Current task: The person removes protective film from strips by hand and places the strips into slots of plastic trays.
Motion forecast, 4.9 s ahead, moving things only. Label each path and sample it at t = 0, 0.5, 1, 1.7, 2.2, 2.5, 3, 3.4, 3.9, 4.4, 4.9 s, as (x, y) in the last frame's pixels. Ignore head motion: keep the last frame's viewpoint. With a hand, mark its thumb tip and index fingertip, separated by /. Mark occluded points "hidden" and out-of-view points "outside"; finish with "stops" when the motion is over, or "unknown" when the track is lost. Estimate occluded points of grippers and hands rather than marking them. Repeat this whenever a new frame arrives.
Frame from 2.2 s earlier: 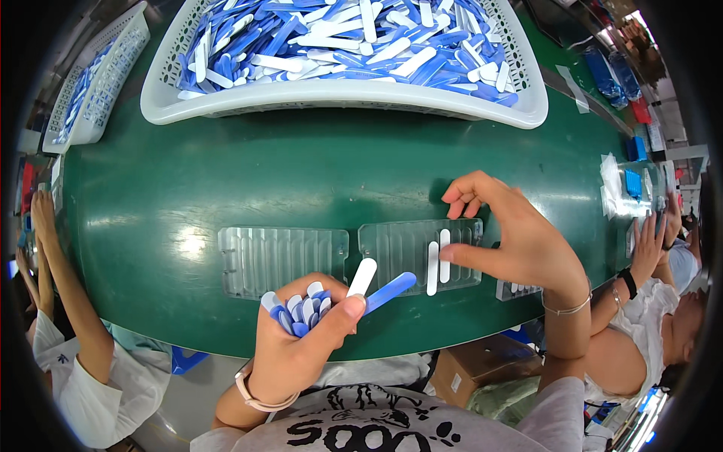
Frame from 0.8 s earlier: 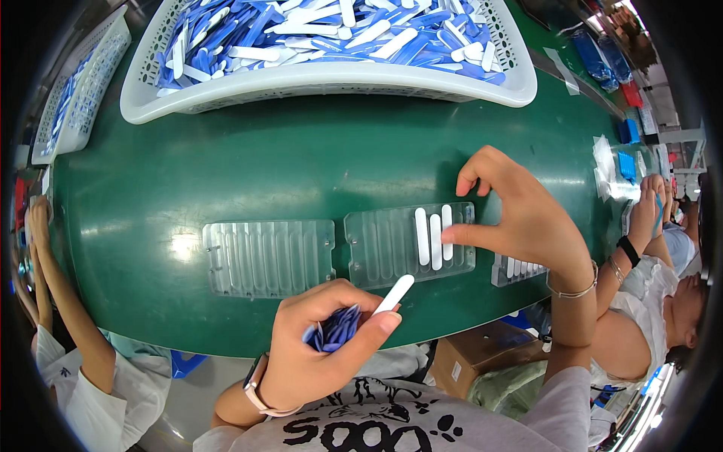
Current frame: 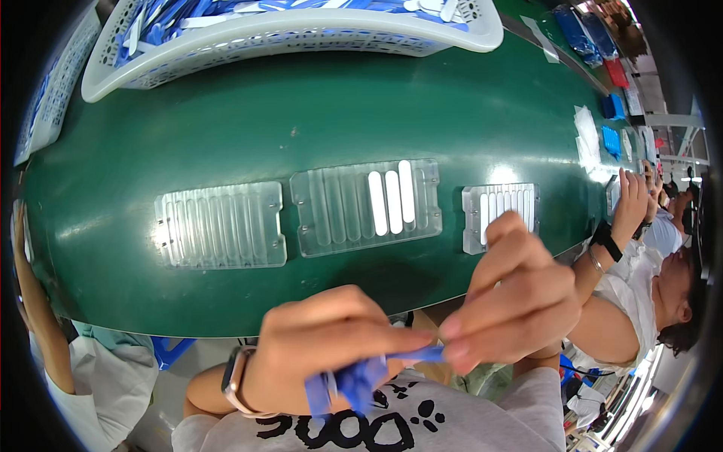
bunch of blue and white strips: (348, 384) (318, 306) (295, 314) (293, 314) (302, 300) (310, 305) (318, 308) (315, 307) (272, 292) (282, 290) (264, 293)
white and blue strip: (407, 192) (407, 192) (408, 208) (409, 197) stops
white and blue strip: (418, 355) (428, 200) (421, 197) stops
white and blue strip: hidden hidden hidden hidden hidden (318, 329) (379, 305) (377, 291) (419, 206) (370, 221) (370, 221)
white and blue strip: hidden hidden hidden hidden hidden hidden hidden hidden hidden (361, 279) (381, 193)
left hand: (407, 366)/(426, 337) (368, 304)/(371, 302) (338, 306)/(332, 312) (276, 242)/(338, 298) (314, 235)/(345, 291) (311, 239)/(346, 287) (368, 328)/(373, 314) (367, 318)/(350, 316) (340, 307)/(324, 307) (347, 303)/(330, 296) (331, 302)/(330, 294)
right hand: (450, 362)/(452, 357) (430, 185)/(431, 145) (416, 202)/(416, 165) (390, 207)/(390, 157) (347, 313)/(338, 268) (355, 325)/(347, 295) (415, 304)/(405, 293) (386, 298)/(385, 262) (417, 218)/(417, 194) (387, 283)/(399, 229) (408, 215)/(402, 205)

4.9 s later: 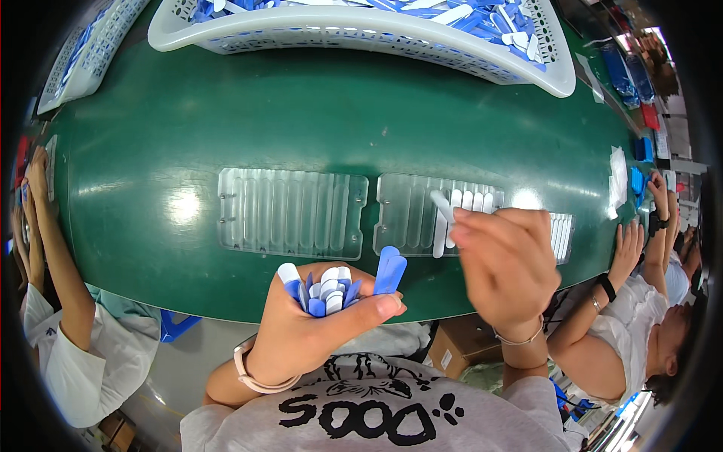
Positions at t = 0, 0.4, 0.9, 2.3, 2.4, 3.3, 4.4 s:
bunch of blue and white strips: (322, 290) (332, 306) (321, 299) (371, 333) (391, 322) (375, 294) (358, 294)
clear slotted plastic tray: (438, 217) (438, 217) (438, 217) (438, 217) (438, 217) (438, 217) (416, 217)
white and blue strip: (444, 208) (427, 208) (425, 217) stops
white and blue strip: (394, 276) (397, 275) (429, 258) (412, 236) (412, 236) (404, 217) (390, 216)
white and blue strip: (385, 270) (389, 277) (390, 270) (399, 219) (404, 219) (389, 213) (374, 217)
left hand: (391, 306)/(387, 297) (395, 302)/(393, 296) (381, 294)/(380, 298) (377, 318)/(387, 280) (374, 300)/(391, 251) (365, 288)/(390, 231) (364, 291)/(389, 238)
right hand: (465, 232)/(468, 223) (441, 255)/(440, 234) (446, 263)/(453, 244) (408, 199)/(412, 191) (408, 199)/(412, 192) (414, 207)/(405, 164) (426, 208)/(411, 152)

